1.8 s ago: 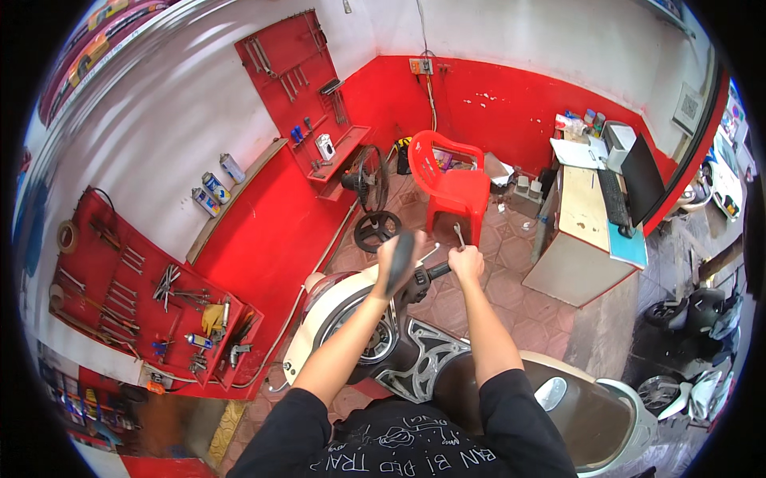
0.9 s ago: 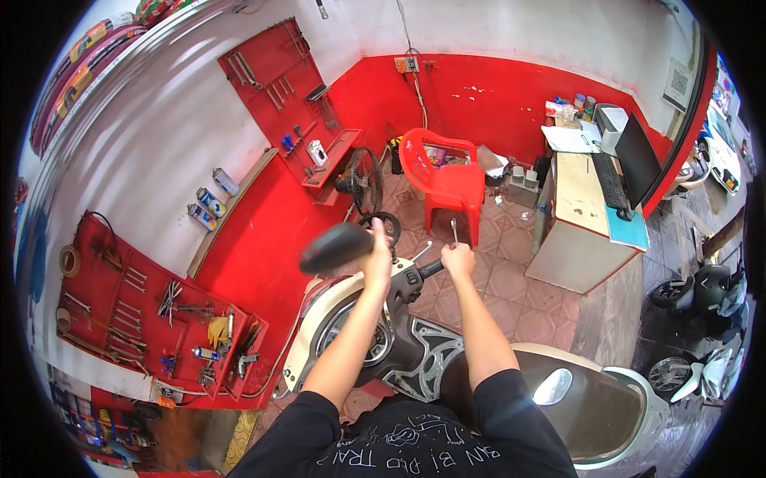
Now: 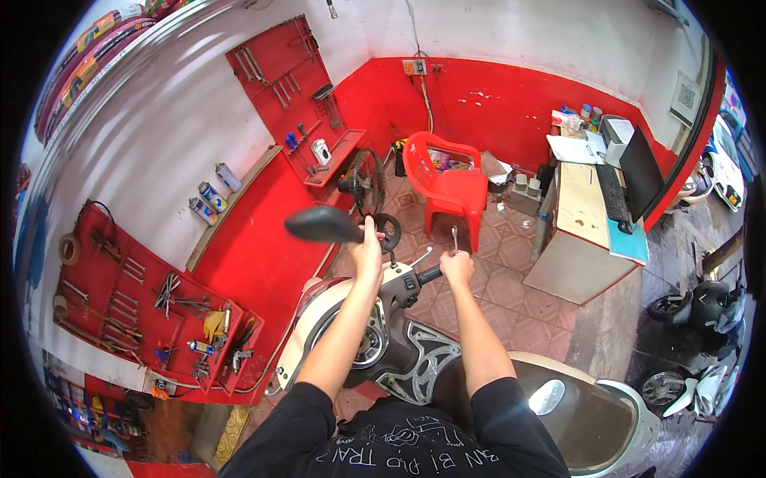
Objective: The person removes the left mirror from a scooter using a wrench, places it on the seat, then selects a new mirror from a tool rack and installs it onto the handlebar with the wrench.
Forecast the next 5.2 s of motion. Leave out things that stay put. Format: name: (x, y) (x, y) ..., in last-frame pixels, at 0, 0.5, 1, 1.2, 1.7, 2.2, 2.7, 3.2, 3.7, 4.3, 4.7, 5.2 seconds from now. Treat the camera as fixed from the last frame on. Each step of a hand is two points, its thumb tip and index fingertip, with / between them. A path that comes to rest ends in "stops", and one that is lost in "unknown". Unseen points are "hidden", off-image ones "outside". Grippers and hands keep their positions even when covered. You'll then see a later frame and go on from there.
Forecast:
black scooter mirror with bent stem: (328, 226) (412, 186) (464, 208) (447, 250) (397, 275) (382, 279) (306, 231) (294, 277) (314, 287) (366, 280) (366, 285) (373, 291)
small steel wrench: (456, 240) (458, 240) (464, 238) (462, 240) (458, 242) (458, 244) (455, 243) (460, 248) (460, 361) (474, 411) (477, 404) (454, 421)
small silver mirror nut: hidden hidden hidden hidden hidden hidden hidden hidden (423, 325) (464, 353) (463, 374) (468, 382)
left hand: (367, 218)/(373, 228) (414, 219)/(400, 218) (439, 227)/(432, 228) (427, 252)/(420, 244) (414, 240)/(409, 254) (411, 243)/(400, 258) (357, 205)/(356, 232) (320, 250)/(331, 281) (349, 269)/(354, 301) (422, 278)/(413, 307) (417, 287)/(410, 318) (411, 283)/(406, 316)
right hand: (445, 253)/(450, 257) (448, 253)/(452, 256) (451, 252)/(456, 255) (444, 247)/(453, 246) (449, 253)/(453, 257) (449, 254)/(452, 258) (445, 255)/(448, 260) (453, 252)/(457, 252) (467, 349)/(456, 351) (472, 441)/(471, 412) (458, 422)/(472, 407) (469, 425)/(442, 414)

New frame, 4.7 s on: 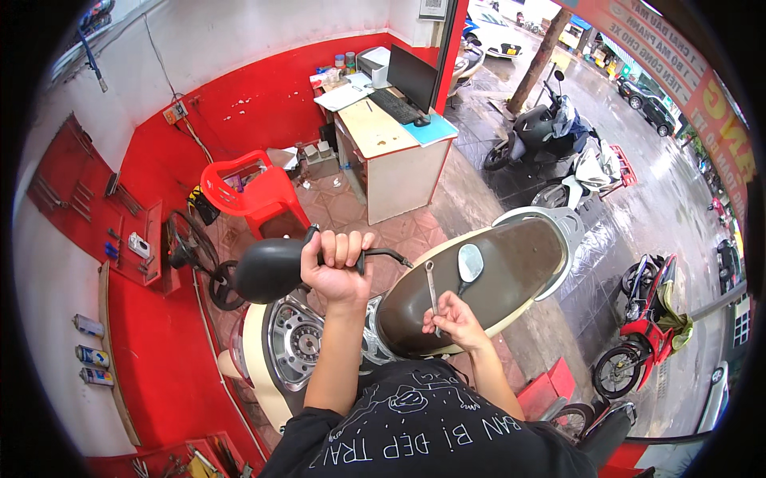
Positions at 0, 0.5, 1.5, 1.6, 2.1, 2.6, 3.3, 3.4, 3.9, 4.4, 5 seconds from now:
black scooter mirror with bent stem: (274, 269) (284, 267) (328, 261) (328, 263) (327, 272) (322, 281) (326, 304) (312, 273) (321, 286) (339, 254) (325, 303)
small steel wrench: (432, 295) (436, 308) (449, 282) (448, 282) (449, 287) (454, 299) (443, 288) (442, 298) (453, 297) (447, 305) (456, 290)
small silver mirror nut: (405, 262) (413, 264) (453, 269) (453, 269) (455, 272) (465, 276) (439, 294) (436, 297) (460, 285) (439, 301) (465, 274)
left hand: (313, 233)/(328, 264) (307, 231)/(324, 264) (349, 226)/(363, 261) (348, 226)/(363, 263) (347, 233)/(363, 268) (364, 233)/(369, 277) (421, 274)/(399, 302) (401, 262)/(383, 296) (366, 250)/(371, 286) (437, 268)/(408, 291) (379, 254)/(381, 288)
right hand: (436, 319)/(431, 301) (448, 295)/(422, 315) (456, 276)/(438, 277) (455, 277)/(438, 277) (458, 279)/(443, 278) (466, 285)/(451, 281) (434, 297)/(430, 273) (441, 301)/(438, 284) (457, 288)/(434, 279) (446, 316)/(428, 290) (468, 287)/(453, 263)

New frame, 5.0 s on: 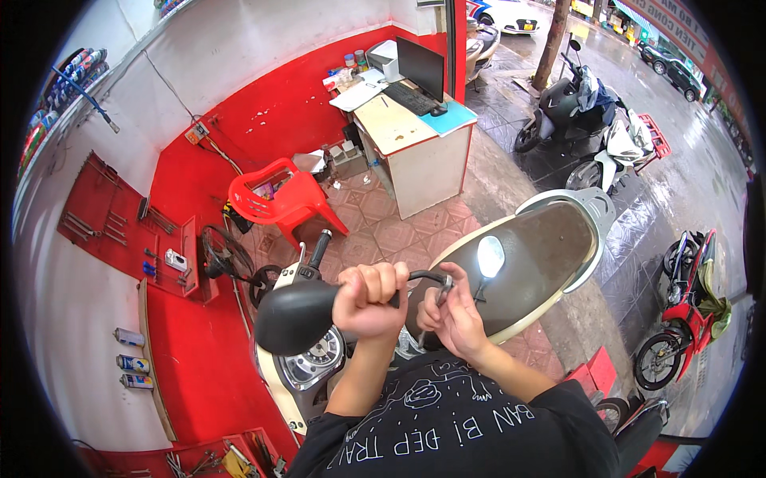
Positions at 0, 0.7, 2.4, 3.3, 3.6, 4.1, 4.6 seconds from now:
black scooter mirror with bent stem: (300, 315) (299, 283) (297, 299) (297, 329) (368, 376) (295, 318) (292, 264)
small steel wrench: (442, 298) (448, 312) (450, 306) (430, 315) (435, 311) (443, 303) (449, 327)
small silver mirror nut: (448, 282) (443, 312) (447, 305) (447, 293) (448, 292) (450, 290) (434, 328)
left hand: (349, 267)/(358, 299) (348, 262)/(350, 293) (347, 269)/(351, 299) (360, 283)/(362, 309) (432, 302)/(413, 320) (359, 275)/(363, 303) (388, 273)/(372, 299)
right hand: (455, 294)/(439, 269) (450, 322)/(425, 308) (433, 320)/(426, 298) (430, 300)/(427, 276) (421, 305)/(419, 286) (441, 302)/(427, 292) (436, 333)/(435, 320)

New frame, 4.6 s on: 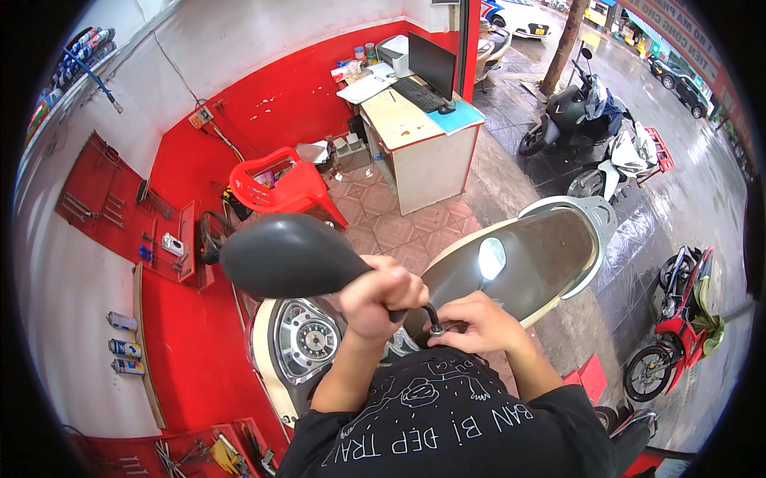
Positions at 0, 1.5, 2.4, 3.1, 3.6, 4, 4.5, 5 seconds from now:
black scooter mirror with bent stem: (294, 257) (297, 266) (285, 267) (423, 356) (289, 261) (335, 239) (303, 250) (316, 240)
small steel wrench: (451, 327) (451, 334) (444, 337) (443, 339) (443, 341) (441, 357) hidden hidden
small silver mirror nut: (437, 329) (438, 335) (437, 337) (437, 340) (438, 341) (435, 358) (430, 331) (427, 340)
left hand: (395, 270)/(376, 297) (411, 282)/(397, 310) (390, 280)/(372, 307) (459, 310)/(435, 321) (374, 271)/(358, 298) (402, 267)/(379, 293) (369, 248)/(354, 281) (372, 246)/(355, 277)
right hand: (438, 334)/(437, 320) (440, 338)/(444, 331) (437, 348)/(447, 335) (430, 340)/(423, 327) (435, 353)/(440, 343) (434, 375)/(424, 367) (429, 340)/(442, 332) (426, 345)/(438, 337)

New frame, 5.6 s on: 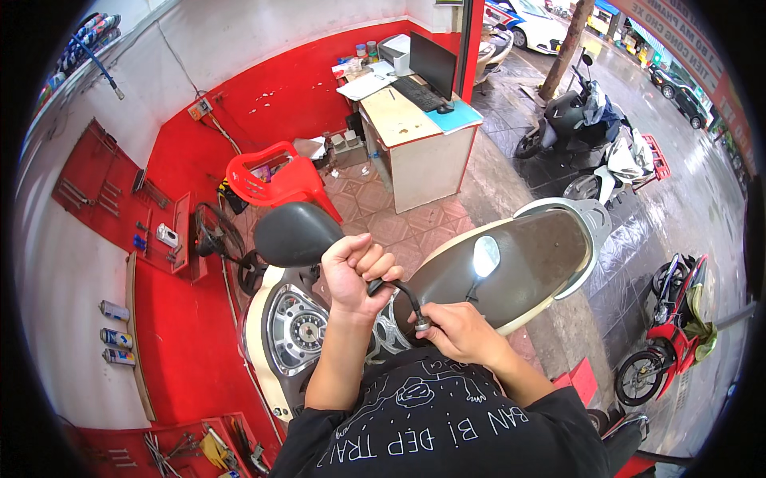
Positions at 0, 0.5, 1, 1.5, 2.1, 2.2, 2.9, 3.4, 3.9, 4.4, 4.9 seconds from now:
black scooter mirror with bent stem: (300, 235) (297, 239) (299, 245) (287, 325) (385, 353) (330, 299) (372, 387) (326, 333) (259, 269) (278, 394) (383, 402)
small steel wrench: hidden hidden hidden (431, 297) (453, 304) (457, 305) (426, 332) (422, 329) (416, 326) (410, 321) (445, 309)
small silver mirror nut: (423, 325) (419, 325) (426, 326) (439, 280) (430, 277) (428, 276) (418, 272) (419, 306) (420, 341) (422, 286) (411, 272)
left hand: (362, 234)/(347, 266) (360, 236)/(346, 268) (361, 240)/(349, 274) (350, 268)/(356, 297) (427, 283)/(416, 299) (412, 277)/(399, 297) (428, 310)/(405, 322) (415, 285)/(399, 306) (345, 271)/(334, 298) (345, 331)/(343, 343) (423, 316)/(407, 330)
right hand: (419, 334)/(427, 324) (421, 329)/(426, 321) (425, 330)/(431, 323) (450, 274)/(430, 272) (415, 302)/(419, 283) (422, 313)/(430, 300) (429, 273)/(410, 264) (425, 315)/(429, 302) (429, 336)/(431, 328) (431, 284)/(415, 269) (407, 282)/(401, 258)

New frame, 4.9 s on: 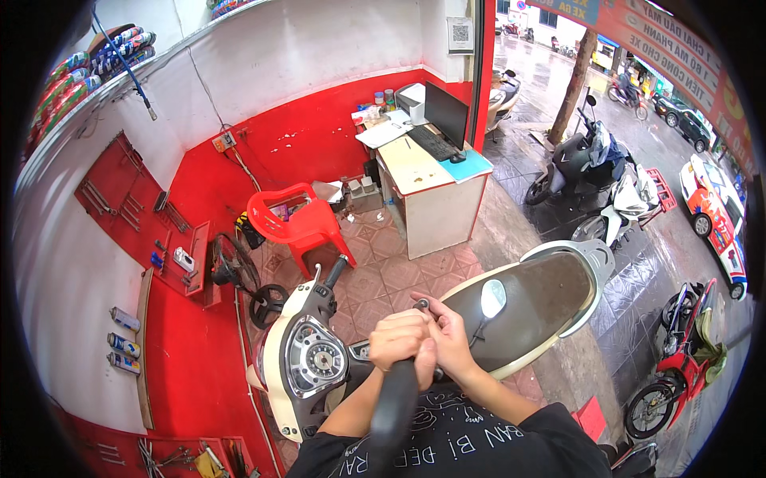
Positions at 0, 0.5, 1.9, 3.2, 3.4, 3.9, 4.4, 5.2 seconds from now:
black scooter mirror with bent stem: (394, 412) (372, 391) (396, 406) (292, 389) (302, 397) (292, 365) (301, 293) (454, 278)
small steel wrench: (452, 339) (478, 332) hidden (432, 355) (438, 358) (438, 365) (437, 373) (500, 369)
small silver mirror nut: (423, 305) hidden hidden (424, 331) (426, 328) (422, 332) (428, 343) (500, 339)
left hand: (432, 338)/(417, 351) (436, 329)/(417, 344) (443, 335)/(426, 345) (373, 360)/(358, 369) (386, 359)/(367, 368) (377, 339)/(361, 351) (386, 293)/(367, 316) (444, 302)/(441, 299)
right hand: (419, 315)/(414, 294) (429, 342)/(430, 328) (425, 337)/(416, 317) (431, 329)/(411, 324) (435, 323)/(419, 323) (435, 327)/(420, 330) (428, 347)/(419, 340) (498, 341)/(497, 336)

